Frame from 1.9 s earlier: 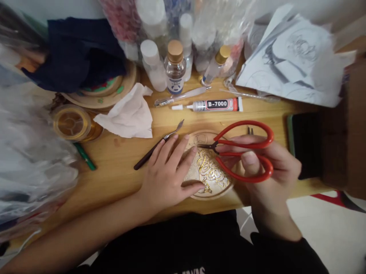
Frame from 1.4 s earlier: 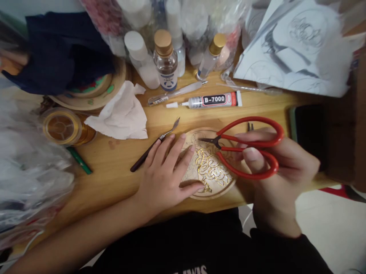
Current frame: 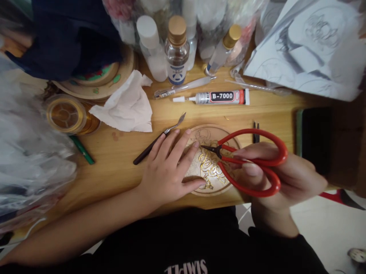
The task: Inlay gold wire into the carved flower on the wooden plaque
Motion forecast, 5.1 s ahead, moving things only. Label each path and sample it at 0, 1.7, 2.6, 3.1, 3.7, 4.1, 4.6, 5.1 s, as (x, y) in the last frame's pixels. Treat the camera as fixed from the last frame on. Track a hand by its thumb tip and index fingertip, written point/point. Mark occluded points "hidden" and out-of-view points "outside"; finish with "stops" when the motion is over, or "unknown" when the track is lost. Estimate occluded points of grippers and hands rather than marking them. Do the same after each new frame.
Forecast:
red-handled scissors: (244, 158) (186, 177) (204, 151) (186, 162) hidden hidden hidden hidden
right hand: (236, 162)/(239, 155) (225, 160)/(213, 149) (207, 133)/(202, 137) (213, 132)/(211, 138) (208, 163)/(211, 157) (217, 171)/(215, 158) (218, 176)/(214, 162) (290, 129)/(279, 131)

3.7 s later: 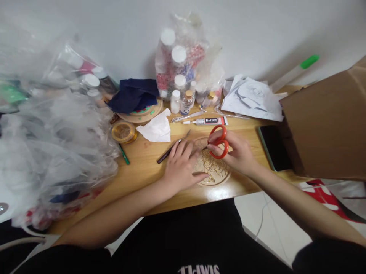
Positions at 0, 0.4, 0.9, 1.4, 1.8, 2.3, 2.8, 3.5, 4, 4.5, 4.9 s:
red-handled scissors: (216, 143) (227, 135) (228, 116) (244, 107) (261, 141) stops
thin gold wire piece: hidden hidden hidden hidden hidden hidden (203, 146) (214, 138) (234, 125) (231, 137) (231, 137)
left hand: (208, 175)/(201, 150) (208, 174)/(201, 149) (209, 173)/(201, 149) (208, 173)/(200, 149) (208, 170)/(201, 149) (209, 173)/(201, 150) (207, 174)/(200, 150) (208, 174)/(201, 150) (205, 168)/(201, 149) stops
right hand: (209, 146)/(210, 145) (214, 149)/(212, 146) (214, 146)/(212, 148) (236, 124)/(235, 127) (253, 143)/(260, 151) (229, 152)/(232, 157) (206, 151)/(208, 152) (216, 140)/(217, 144) (240, 123)/(237, 126) (207, 161)/(203, 151) (204, 165)/(202, 149)

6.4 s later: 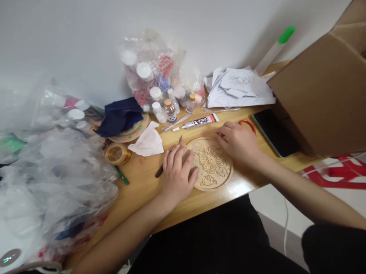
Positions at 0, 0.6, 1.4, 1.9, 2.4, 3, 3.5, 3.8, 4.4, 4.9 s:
left hand: (196, 167)/(193, 152) (195, 167)/(192, 152) (184, 169)/(187, 148) stops
right hand: (219, 134)/(217, 135) (213, 129)/(213, 130) (195, 157)/(196, 161) (197, 150)/(200, 152) (197, 149)/(200, 152) (197, 145)/(199, 146) (196, 163)/(200, 165) (195, 162)/(198, 165) (197, 163)/(202, 164) (198, 166)/(202, 166)

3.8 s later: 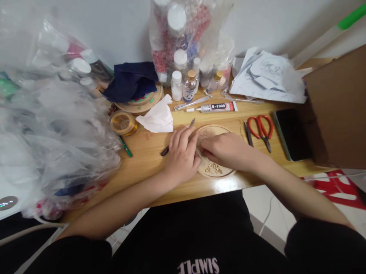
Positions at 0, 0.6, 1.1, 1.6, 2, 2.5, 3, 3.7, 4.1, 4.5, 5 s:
left hand: (192, 153)/(201, 134) (193, 153)/(201, 134) (194, 153)/(201, 134) (194, 151)/(199, 149) (195, 151)/(200, 149) (200, 150)/(200, 153) (200, 149)/(201, 152) (199, 152)/(203, 150) (199, 152)/(201, 153) stops

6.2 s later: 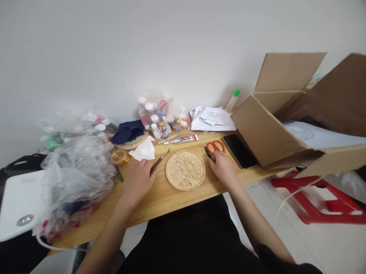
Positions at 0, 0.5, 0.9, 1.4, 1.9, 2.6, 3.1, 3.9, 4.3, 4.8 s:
B-7000 glue tube: (185, 139) (185, 139) (188, 139) (214, 138) (213, 141) (218, 140) (202, 133) (193, 150) stops
small white glue cap: (166, 143) hidden hidden hidden (192, 141) (185, 141) (181, 140) stops
left hand: (155, 169)/(155, 164) (167, 150)/(168, 148) (181, 140)/(183, 142) (207, 139)/(207, 132) (198, 137)/(195, 140) (188, 139)/(186, 139) (212, 185)/(214, 175) (210, 188)/(213, 179) stops
right hand: (210, 158)/(210, 157) (210, 157)/(209, 157) (213, 153)/(210, 156) (227, 126)/(215, 134) (227, 128)/(218, 137) (225, 130)/(221, 137) (199, 124)/(198, 131) (186, 142)/(187, 148) stops

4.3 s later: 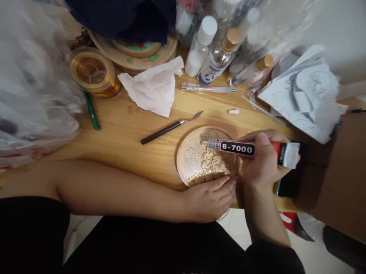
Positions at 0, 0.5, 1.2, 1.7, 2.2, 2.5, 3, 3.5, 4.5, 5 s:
B-7000 glue tube: (248, 150) (250, 150) (252, 151) (252, 151) (254, 151) stops

